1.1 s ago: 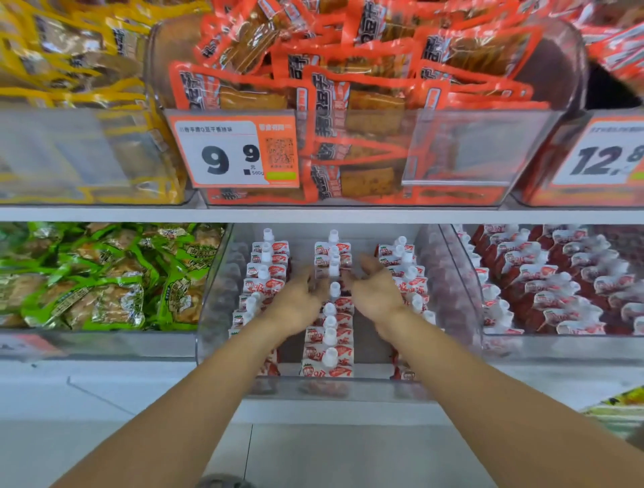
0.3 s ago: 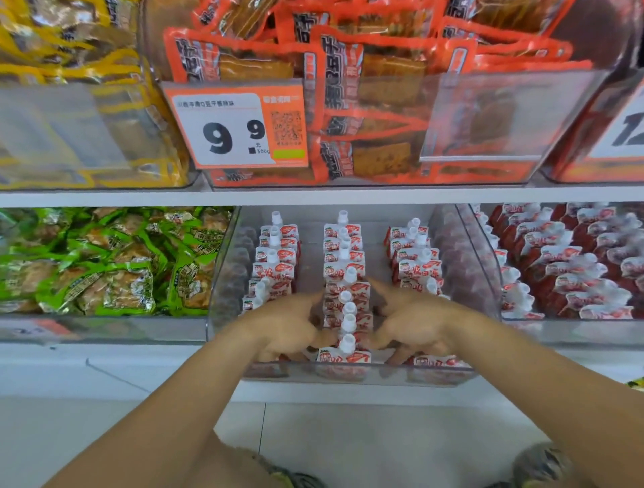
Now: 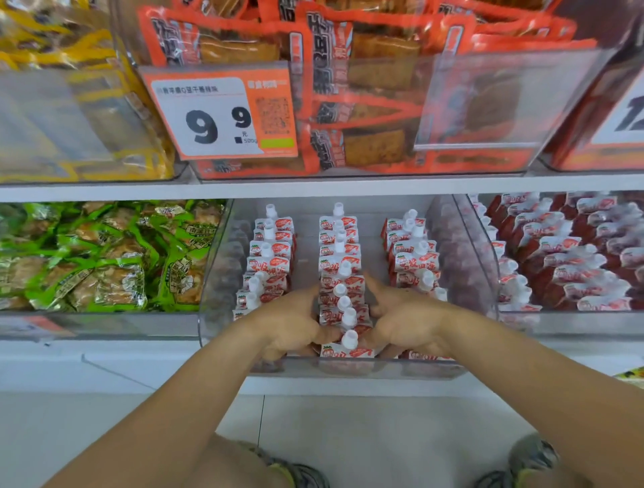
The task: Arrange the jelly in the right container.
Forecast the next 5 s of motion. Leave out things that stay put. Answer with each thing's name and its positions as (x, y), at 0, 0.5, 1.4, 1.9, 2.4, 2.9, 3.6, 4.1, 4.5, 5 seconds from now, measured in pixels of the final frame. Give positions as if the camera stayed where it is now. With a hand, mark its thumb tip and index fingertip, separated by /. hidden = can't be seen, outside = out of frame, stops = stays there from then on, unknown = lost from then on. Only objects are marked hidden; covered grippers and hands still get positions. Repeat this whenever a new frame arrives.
row of red-white jelly pouches: (342, 284) (341, 288) (342, 286) (342, 281) (342, 281) (336, 262) (336, 262) (336, 262) (336, 262) (339, 281)
left hand: (342, 337)/(356, 303) (332, 266)/(338, 275) (326, 228)/(330, 220) (351, 282)/(346, 268) (353, 316)/(354, 291) (217, 331)/(216, 336) (217, 334)/(229, 333) (220, 334)/(231, 332) (228, 333)/(233, 341) (343, 329)/(335, 310)
right hand: (357, 346)/(337, 285) (349, 313)/(331, 300) (345, 229)/(339, 223) (338, 280)/(334, 269) (337, 322)/(333, 309) (277, 225)/(285, 225) (257, 259)/(275, 265) (240, 284)/(222, 305) (251, 290)/(235, 305) (374, 337)/(371, 316)

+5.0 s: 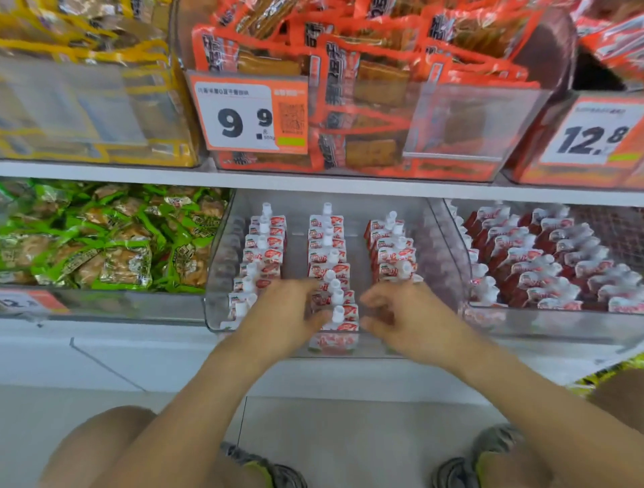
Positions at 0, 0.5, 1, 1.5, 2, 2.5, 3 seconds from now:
left hand: (334, 313)/(327, 298) (322, 322)/(321, 302) (326, 239)/(329, 254) (323, 227)/(330, 223) (364, 294)/(353, 296) (304, 347)/(305, 335) (295, 334)/(307, 330)
right hand: (361, 322)/(358, 305) (335, 320)/(343, 321) (338, 253)/(327, 259) (339, 232)/(338, 225) (388, 310)/(380, 280) (414, 351)/(412, 333) (397, 338)/(402, 329)

